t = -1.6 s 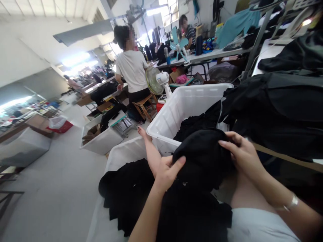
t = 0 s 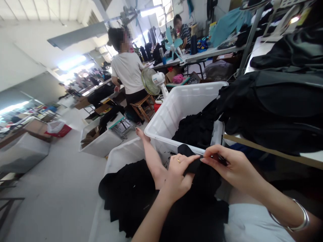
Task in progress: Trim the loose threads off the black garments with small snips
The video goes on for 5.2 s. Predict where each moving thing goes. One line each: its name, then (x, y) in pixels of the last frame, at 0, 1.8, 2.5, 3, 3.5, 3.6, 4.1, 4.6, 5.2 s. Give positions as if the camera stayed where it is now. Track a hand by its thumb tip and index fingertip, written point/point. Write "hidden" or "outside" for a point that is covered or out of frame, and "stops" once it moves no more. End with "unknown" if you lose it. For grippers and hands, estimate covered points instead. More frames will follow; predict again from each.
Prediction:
small dark thread snips: (219, 159) hidden (213, 132) (200, 156) (209, 160) (208, 165) (208, 167) (204, 166) (203, 171)
black garment piece: (201, 176) (136, 177) hidden hidden hidden hidden hidden hidden hidden
black garment piece: hidden hidden (189, 154) (177, 150) (198, 172) (197, 178) (194, 180) (194, 185) (192, 186)
left hand: (192, 168)/(201, 161) (126, 157)/(119, 148) (181, 142)/(184, 138) unknown
right hand: (204, 159)/(205, 160) outside (201, 131)/(198, 128) (191, 159)/(188, 144) (201, 162)/(197, 165) (199, 165)/(196, 168) (196, 164)/(196, 170) (197, 163)/(198, 171) (201, 171)/(197, 172)

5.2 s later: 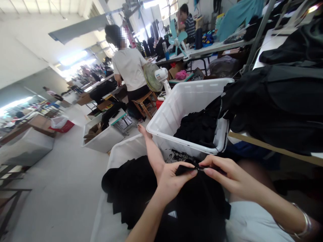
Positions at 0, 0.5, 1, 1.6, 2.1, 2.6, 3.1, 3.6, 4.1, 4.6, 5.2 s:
small dark thread snips: (208, 169) (210, 174) (221, 158) (236, 137) (226, 156) (214, 166) (215, 174) (218, 169) (216, 166) (214, 172) (225, 194)
black garment piece: (197, 183) (196, 190) (133, 184) hidden hidden hidden hidden hidden hidden hidden hidden
black garment piece: hidden hidden hidden (210, 165) (202, 169) (187, 169) (185, 177) (197, 182) (199, 184) (200, 189) (121, 182)
left hand: (197, 172)/(197, 168) (194, 176)/(194, 173) (123, 159)/(117, 152) (209, 182)/(187, 158) (188, 155)/(190, 157) unknown
right hand: (207, 169)/(202, 170) (202, 171)/(199, 173) outside (219, 136)/(220, 138) (207, 159)/(207, 150) (203, 164)/(204, 168) (200, 176)/(190, 169) (204, 167)/(197, 166) (205, 164)/(201, 159) (206, 172)/(207, 179) outside

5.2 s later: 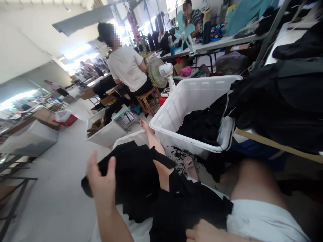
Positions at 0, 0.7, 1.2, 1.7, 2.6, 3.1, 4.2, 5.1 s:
small dark thread snips: (228, 186) (241, 212) (257, 171) (277, 123) (214, 168) (221, 147) (225, 165) (228, 157)
black garment piece: hidden (216, 210) (231, 190) (250, 167) (190, 161) (217, 171) (208, 176) (210, 182)
stack of black fabric pieces: (189, 206) (190, 216) (188, 206) (191, 208) (199, 213) stops
left hand: (114, 158)/(98, 151) (191, 195)/(190, 188) (182, 165)/(180, 164) unknown
right hand: outside (237, 226)/(232, 229) unknown

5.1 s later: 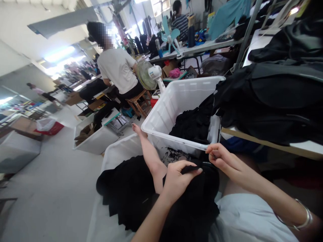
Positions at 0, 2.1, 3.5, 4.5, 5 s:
small dark thread snips: (214, 157) (269, 110) (201, 173) (208, 167) (200, 169)
black garment piece: hidden (222, 154) (182, 177) (192, 183) (190, 185)
left hand: (201, 170)/(199, 168) (194, 156)/(195, 154) (173, 154)/(172, 155) (189, 169)/(192, 160) (189, 170)/(189, 168)
right hand: (210, 157)/(206, 158) (271, 97)/(256, 115) (192, 179)/(185, 176) (194, 164)/(189, 164) (199, 165)/(195, 171)

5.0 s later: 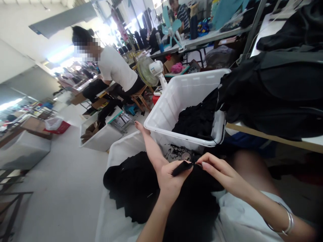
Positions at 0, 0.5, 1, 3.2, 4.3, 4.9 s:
small dark thread snips: (203, 165) (202, 164) outside (217, 160) (217, 160) (209, 161)
black garment piece: (193, 182) (195, 181) (131, 182) hidden hidden hidden
black garment piece: hidden hidden hidden (187, 160) (201, 174) (201, 178)
left hand: (192, 167)/(192, 165) (179, 167)/(179, 167) (113, 168)/(105, 162) (166, 145)/(159, 140) (202, 169)/(196, 155) (199, 164)/(197, 162)
right hand: (202, 162)/(198, 167) (201, 161)/(200, 166) outside (203, 162)/(195, 146) (203, 159)/(202, 160) (210, 158)/(207, 164)

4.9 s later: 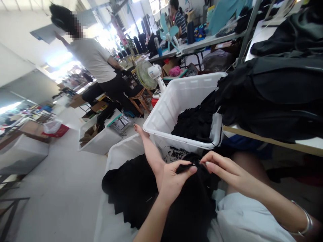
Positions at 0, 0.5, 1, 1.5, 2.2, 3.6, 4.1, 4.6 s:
small dark thread snips: (206, 165) (205, 172) (200, 175) (203, 176) (207, 179) hidden (207, 184) (211, 151)
black garment piece: (198, 182) (200, 189) (196, 193) (198, 194) (199, 198) hidden hidden hidden
black garment piece: hidden hidden hidden hidden hidden hidden (183, 170) (183, 156)
left hand: (196, 168)/(195, 165) (201, 176)/(200, 175) (203, 184)/(202, 183) (197, 178)/(199, 179) (203, 183)/(207, 181) (192, 170)/(189, 159) (175, 140)/(171, 133) (167, 151)/(164, 140)
right hand: (207, 161)/(204, 167) (203, 171)/(204, 177) (198, 175)/(202, 181) (203, 176)/(202, 180) (202, 175)/(204, 182) unknown

